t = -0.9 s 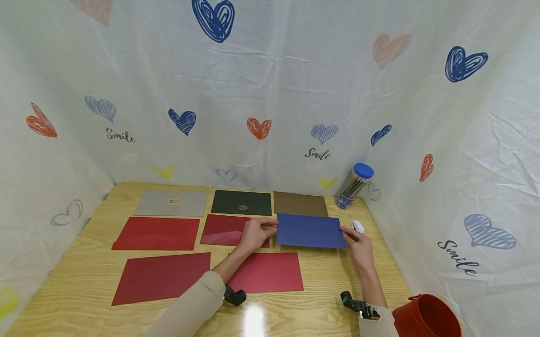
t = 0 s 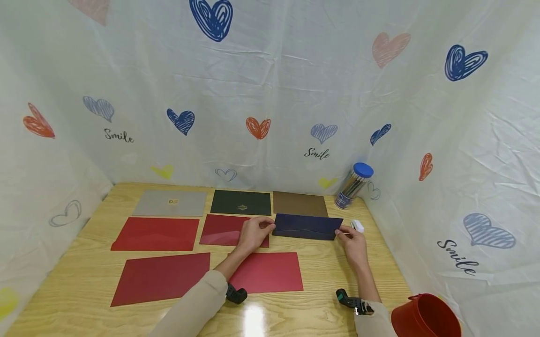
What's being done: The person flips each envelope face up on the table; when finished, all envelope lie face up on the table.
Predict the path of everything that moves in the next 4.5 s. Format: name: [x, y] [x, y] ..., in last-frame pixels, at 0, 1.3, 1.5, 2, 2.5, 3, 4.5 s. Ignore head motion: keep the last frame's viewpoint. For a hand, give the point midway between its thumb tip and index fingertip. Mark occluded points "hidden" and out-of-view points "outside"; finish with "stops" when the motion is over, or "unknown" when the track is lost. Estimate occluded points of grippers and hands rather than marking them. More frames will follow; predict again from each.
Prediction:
left hand: [273, 227] [271, 230] [271, 230] [267, 218] [275, 214] [277, 214] [270, 210]
right hand: [336, 230] [329, 234] [329, 234] [331, 226] [324, 212] stops

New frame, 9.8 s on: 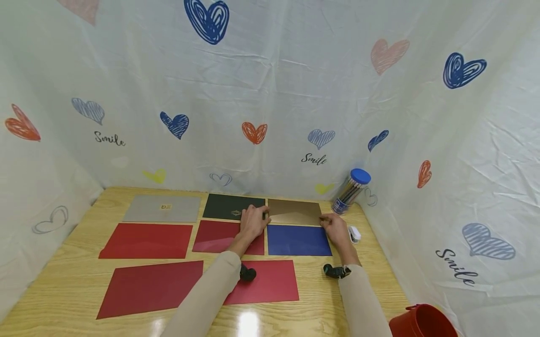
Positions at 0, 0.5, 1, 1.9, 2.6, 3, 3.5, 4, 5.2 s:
bright red envelope: [258, 282] [258, 282] [258, 282] [258, 282] [257, 283] [258, 280] [259, 278] [261, 276] [255, 265]
left hand: [268, 215] [255, 218] [238, 234] [219, 273] [220, 273] [221, 267] [222, 264] [224, 259] [209, 269]
right hand: [319, 220] [314, 219] [304, 230] [284, 271] [283, 272] [286, 274] [288, 277] stops

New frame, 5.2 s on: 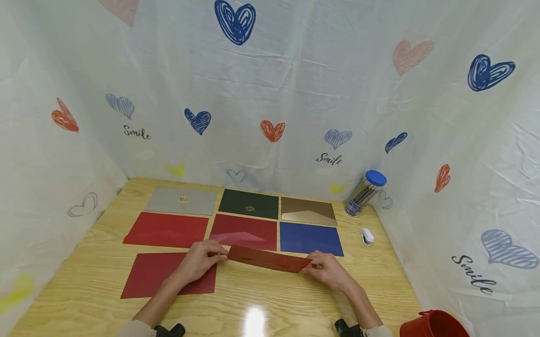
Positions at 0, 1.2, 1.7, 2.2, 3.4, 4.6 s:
bright red envelope: [268, 259] [262, 274] stops
left hand: [225, 260] [226, 269] [227, 272] [223, 271] [122, 271] [123, 272]
right hand: [301, 275] [292, 269] [292, 272] [285, 268] [210, 281] [207, 287]

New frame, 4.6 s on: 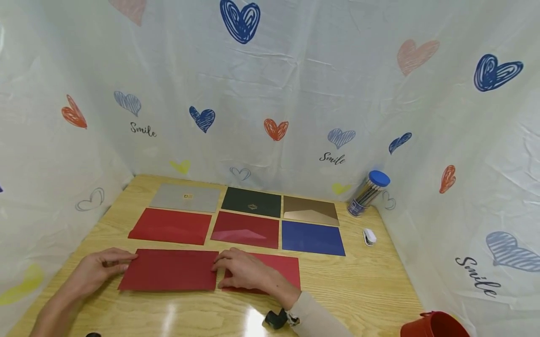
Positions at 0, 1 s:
dark red envelope: [170, 270] [173, 259]
right hand: [209, 282] [210, 252]

